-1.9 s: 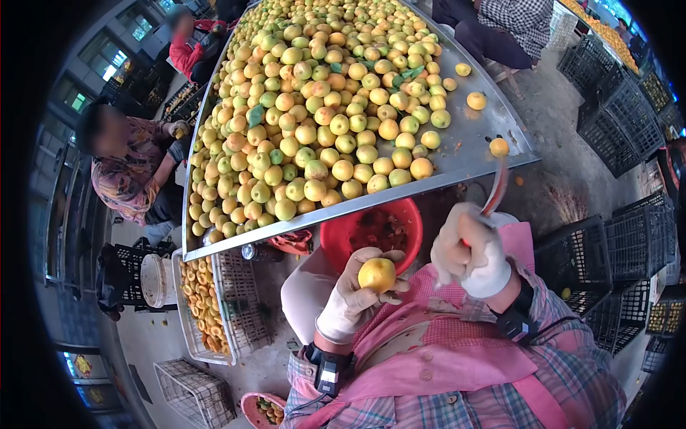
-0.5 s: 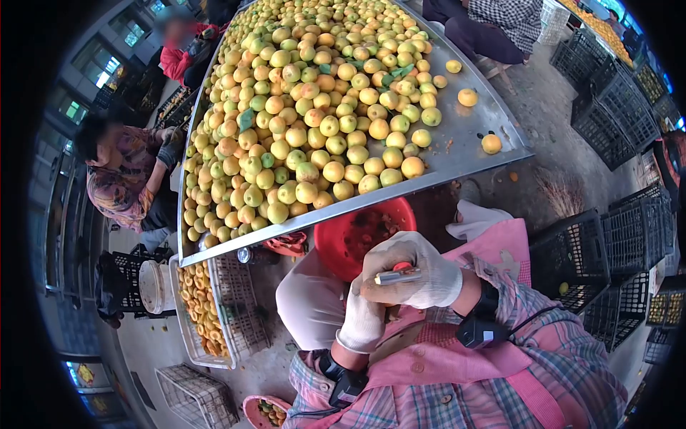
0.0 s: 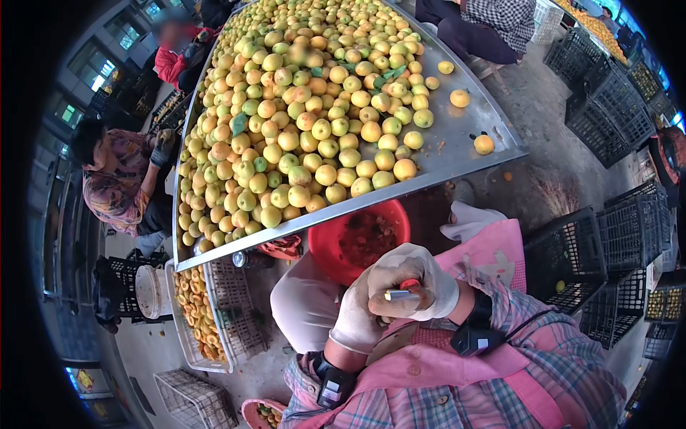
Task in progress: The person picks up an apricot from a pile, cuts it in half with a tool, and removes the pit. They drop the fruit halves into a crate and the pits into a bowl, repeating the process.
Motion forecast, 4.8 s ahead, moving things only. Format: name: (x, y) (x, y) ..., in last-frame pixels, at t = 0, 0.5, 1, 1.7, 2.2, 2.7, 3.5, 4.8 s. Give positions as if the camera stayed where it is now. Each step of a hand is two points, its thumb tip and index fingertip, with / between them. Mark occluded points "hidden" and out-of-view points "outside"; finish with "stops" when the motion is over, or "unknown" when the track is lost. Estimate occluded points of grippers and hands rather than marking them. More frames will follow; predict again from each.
red-handled curved pitting knife: (405, 287) (457, 219) (395, 290) (394, 241) (398, 244) (388, 253) (385, 248) (413, 221)
yellow apricot: hidden (392, 280) (384, 273) (371, 263) (349, 263) (361, 264) (350, 263) (383, 291)
left hand: (399, 305)/(395, 277) (361, 257)/(392, 267) (368, 277)/(366, 255) (392, 278)/(383, 236) (362, 279)/(333, 251) (277, 297)/(277, 284) (362, 271)/(347, 241) (408, 294)/(400, 278)
right hand: (365, 311)/(379, 305) (421, 219)/(426, 242) (351, 297)/(377, 302) (374, 251)/(365, 254) (374, 251)/(362, 239) (374, 255)/(362, 249) (363, 259)/(353, 247) (388, 227)/(404, 254)

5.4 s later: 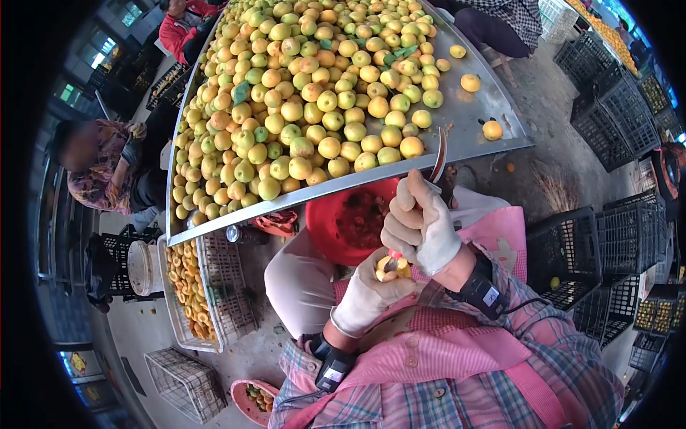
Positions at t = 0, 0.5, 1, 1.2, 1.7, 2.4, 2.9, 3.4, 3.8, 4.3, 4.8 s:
red-handled curved pitting knife: (431, 187) (433, 177) (364, 227) (369, 221) (386, 211) (426, 192) (405, 138) (403, 181) (380, 204) (384, 217) (393, 220)
yellow apricot: (391, 268) (367, 242) (338, 231) (336, 235) (212, 263) hidden hidden hidden hidden hidden hidden
yellow-orange apricot: (412, 148) (412, 148) (412, 148) (412, 148) (412, 148) (412, 148) (405, 144) (371, 194) (355, 205) (361, 209) (367, 216)
left hand: (415, 287)/(406, 261) (363, 242)/(369, 229) (324, 228)/(337, 224) (316, 228)/(336, 226) (198, 262)/(210, 255) (335, 181)/(334, 169) (350, 197)/(356, 191) (364, 204)/(379, 182) (340, 215)/(364, 190) (367, 223)/(363, 191) (383, 234)/(361, 190)
right hand: (421, 168)/(416, 208) (406, 172)/(412, 195) (349, 241)/(344, 231) (351, 239)/(340, 233) (369, 219)/(365, 214) (406, 196)/(404, 194) (406, 146)/(412, 136) (387, 177)/(381, 186) (378, 222)/(375, 180) (381, 230)/(386, 182) (388, 237)/(381, 180)

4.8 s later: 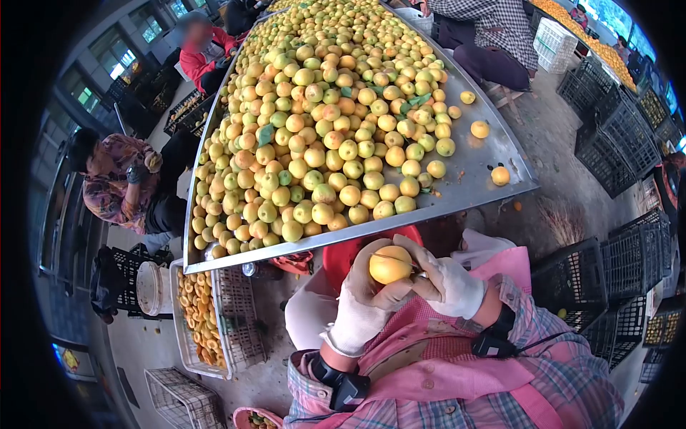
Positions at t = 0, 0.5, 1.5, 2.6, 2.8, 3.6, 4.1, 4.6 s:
red-handled curved pitting knife: (413, 268) (416, 273) (408, 276) (416, 296) (424, 284) (395, 306) (382, 298) (432, 231)
yellow-orange apricot: (390, 265) (393, 269) (382, 266) (396, 289) (392, 279) (240, 336) (213, 315) (359, 297)
left hand: (406, 281)/(386, 242) (418, 290)/(388, 246) (403, 279)/(382, 249) (409, 305)/(398, 279) (392, 294)/(380, 260) (226, 331)/(232, 329) (196, 315)/(207, 303) (319, 275)/(363, 278)
right hand: (408, 283)/(404, 233) (405, 289)/(399, 240) (399, 282)/(395, 233) (401, 312)/(383, 274) (405, 298)/(387, 250) (384, 302)/(369, 302) (374, 299)/(366, 306) (398, 222)/(386, 228)

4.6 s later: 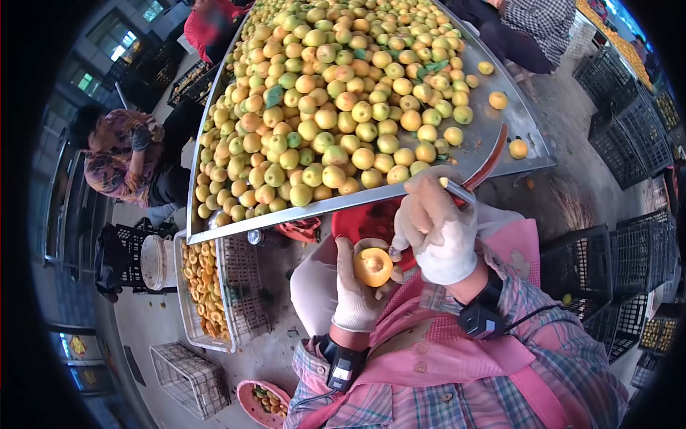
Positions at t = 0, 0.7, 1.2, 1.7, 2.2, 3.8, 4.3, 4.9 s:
red-handled curved pitting knife: (461, 193) (444, 225) (426, 246) (404, 223) (378, 228) (341, 97) (378, 198) (475, 210)
yellow-orange apricot: (373, 266) (396, 278) (400, 286) (366, 267) (336, 249) hidden hidden hidden
yellow apricot: hidden hidden hidden hidden hidden (335, 96) (343, 201) (447, 212)
left hand: (330, 240)/(378, 245) (413, 281)/(390, 251) (391, 248)/(408, 250) (371, 222)/(377, 221) (305, 233)/(334, 233) (203, 280)/(209, 269) (344, 236)/(325, 193) (473, 224)/(450, 195)
right hand: (424, 181)/(410, 188) (398, 221)/(381, 215) (386, 251)/(384, 256) (382, 227)/(378, 221) (362, 255)/(359, 234) (333, 104)/(345, 91) (360, 195)/(349, 203) (476, 225)/(464, 201)

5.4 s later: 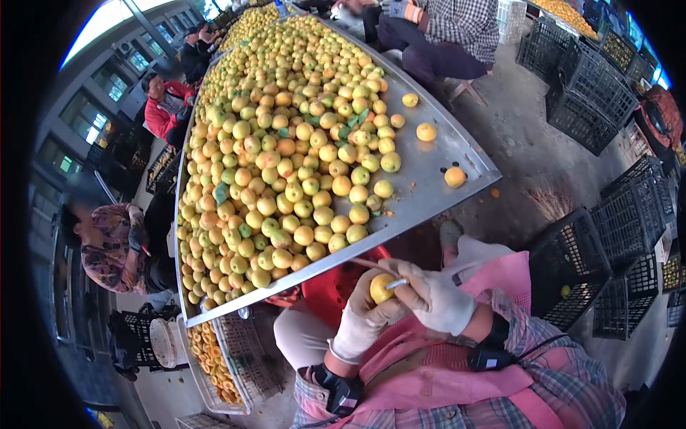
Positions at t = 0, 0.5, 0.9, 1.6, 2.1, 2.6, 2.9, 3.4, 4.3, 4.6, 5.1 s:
red-handled curved pitting knife: (394, 278) (356, 311) (349, 311) (344, 304) (348, 306) (352, 304) (353, 304) (350, 306) (344, 304) (344, 302) (349, 304)
yellow apricot: (384, 289) (351, 322) (334, 319) (319, 304) (323, 302) (327, 298) (331, 303) (324, 301) (318, 301) (319, 299) (324, 301)
left hand: (400, 304)/(391, 274) (367, 336)/(362, 306) (346, 328)/(340, 304) (318, 316)/(324, 287) (317, 318)/(321, 284) (319, 310)/(320, 283) (331, 317)/(319, 283) (320, 313)/(326, 285) (321, 313)/(321, 286) (326, 311)/(314, 282) (338, 307)/(319, 285)
right hand: (396, 290)/(386, 262) (362, 323)/(349, 292) (345, 305)/(333, 308) (344, 317)/(338, 289) (344, 318)/(339, 286) (349, 314)/(349, 284) (350, 315)/(349, 283) (347, 315)/(342, 276) (339, 312)/(329, 276) (343, 311)/(328, 276) (350, 312)/(334, 277)

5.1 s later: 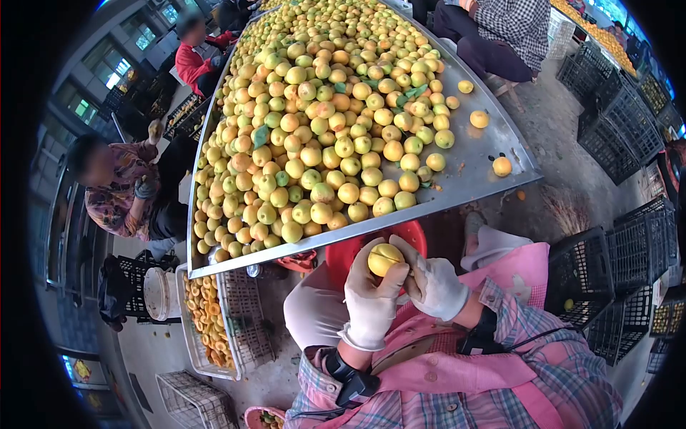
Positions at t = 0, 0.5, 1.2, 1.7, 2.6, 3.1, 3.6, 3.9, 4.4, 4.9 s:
red-handled curved pitting knife: (407, 267) (407, 273) (426, 304) (419, 283) (384, 297) (388, 305) (444, 225) (460, 247) (432, 248) (413, 262)
yellow apricot: (385, 260) (389, 265) (407, 300) (392, 277) (237, 318) (225, 303) (360, 287) (386, 290) (393, 304) (395, 305)
left hand: (403, 266)/(379, 241) (410, 275)/(385, 248) (420, 307)/(411, 285) (381, 288)/(387, 268) (232, 320)/(237, 315) (222, 304)/(222, 294) (380, 292)/(371, 271) (414, 293)/(404, 276) (417, 312)/(412, 295) (421, 316)/(417, 298)
right hand: (403, 276)/(398, 234) (399, 288)/(383, 240) (411, 325)/(388, 289) (401, 297)/(388, 266) (371, 304)/(358, 282) (379, 306)/(380, 324) (408, 218)/(417, 257) (420, 256)/(415, 250) (392, 263)/(414, 277) (374, 280)/(391, 285)

